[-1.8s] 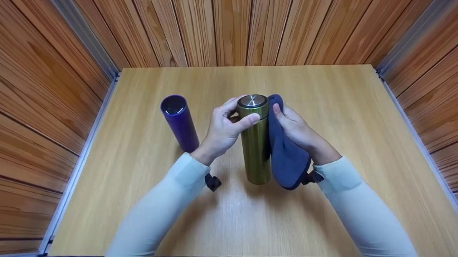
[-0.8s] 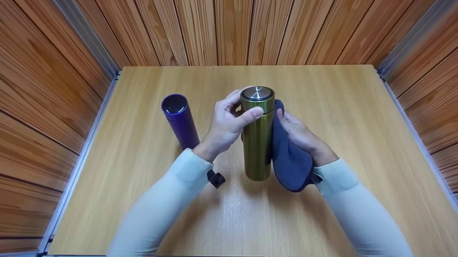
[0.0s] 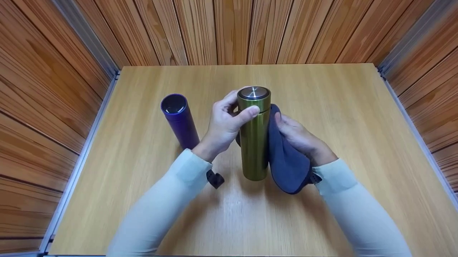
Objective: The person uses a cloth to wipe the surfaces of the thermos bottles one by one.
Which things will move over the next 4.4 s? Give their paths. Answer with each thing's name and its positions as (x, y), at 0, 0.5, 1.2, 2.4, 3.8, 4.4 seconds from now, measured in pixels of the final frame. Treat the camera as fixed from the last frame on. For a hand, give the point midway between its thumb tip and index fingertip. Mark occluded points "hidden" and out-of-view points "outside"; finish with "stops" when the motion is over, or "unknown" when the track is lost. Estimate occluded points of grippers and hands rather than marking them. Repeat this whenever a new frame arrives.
olive-gold thermos bottle: (255, 136) (252, 131) (250, 128) (249, 133) (258, 115) (259, 119)
dark blue cloth: (287, 156) (286, 164) (285, 173) (275, 173) (278, 129) (278, 133)
left hand: (260, 101) (255, 93) (250, 90) (260, 96) (239, 97) (239, 102)
right hand: (270, 114) (268, 126) (266, 137) (265, 138) (256, 124) (253, 127)

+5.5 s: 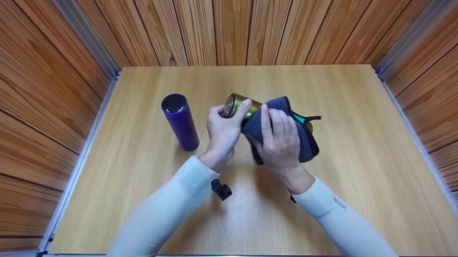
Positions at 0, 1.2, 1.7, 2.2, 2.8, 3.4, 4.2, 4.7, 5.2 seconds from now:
olive-gold thermos bottle: (268, 117) (268, 117) (266, 117) (264, 115) (263, 115) (263, 114) (263, 114) (260, 110) (256, 109)
dark blue cloth: (281, 128) (283, 128) (281, 130) (286, 130) (289, 128) (290, 129) (303, 128) (300, 129) (286, 138)
left hand: (242, 104) (240, 105) (238, 103) (236, 102) (233, 105) (232, 104) (232, 104) (229, 102) (234, 99)
right hand: (259, 118) (258, 118) (259, 119) (265, 118) (266, 120) (277, 123) (288, 126) (298, 122) (295, 126)

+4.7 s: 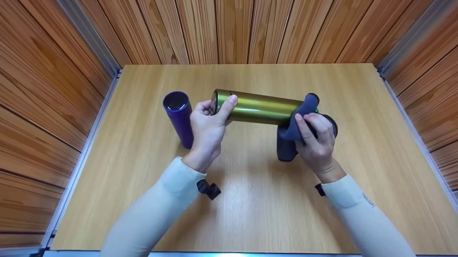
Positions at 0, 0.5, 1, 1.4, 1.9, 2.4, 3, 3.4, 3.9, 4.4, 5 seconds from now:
olive-gold thermos bottle: (261, 109) (258, 107) (256, 110) (252, 122) (254, 130) (250, 132) (250, 133) (250, 134) (249, 132) (245, 132) (240, 131)
dark blue cloth: (301, 127) (287, 136) (282, 143) (279, 146) (275, 146) (267, 148) (268, 151) (272, 147) (271, 146) (265, 149) (268, 149)
left hand: (230, 100) (235, 97) (243, 99) (250, 103) (267, 118) (270, 121) (271, 124) (271, 124) (263, 121) stops
right hand: (299, 121) (296, 124) (295, 124) (297, 121) (289, 113) (265, 117) (267, 116) (268, 114) (277, 108) (269, 115) (267, 118)

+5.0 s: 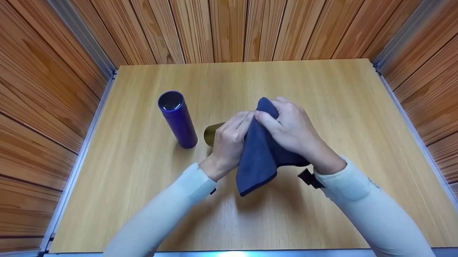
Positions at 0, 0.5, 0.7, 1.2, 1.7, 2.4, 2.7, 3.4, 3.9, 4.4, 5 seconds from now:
olive-gold thermos bottle: (236, 130) (241, 125) (243, 123) (244, 124) (245, 125) (249, 130) (250, 132) (239, 113) (239, 112) (244, 114) (240, 110)
dark blue cloth: (264, 147) (263, 135) (262, 136) (258, 142) (255, 140) (262, 150) (269, 155) (275, 154) (268, 155) (284, 157) (276, 157)
left hand: (260, 119) (260, 118) (256, 114) (261, 117) (256, 114) (266, 123) (259, 117) (224, 98) (213, 98) (219, 100) (214, 101)
right hand: (263, 116) (270, 104) (270, 103) (263, 111) (269, 105) (277, 109) (277, 116) (286, 118) (288, 119) (295, 115) (290, 114)

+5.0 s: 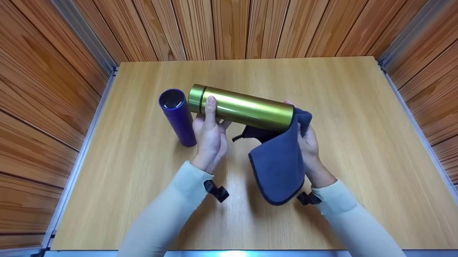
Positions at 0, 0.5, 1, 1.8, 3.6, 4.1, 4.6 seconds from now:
olive-gold thermos bottle: (242, 109) (244, 109) (243, 109) (246, 106) (243, 104) (235, 110) (235, 115)
dark blue cloth: (279, 157) (269, 147) (275, 141) (279, 153) (303, 148) (306, 146) (314, 148)
left hand: (215, 99) (219, 99) (218, 97) (219, 93) (225, 92) (238, 96) (241, 100)
right hand: (294, 113) (292, 115) (297, 109) (303, 118) (308, 119) (314, 122) (321, 123)

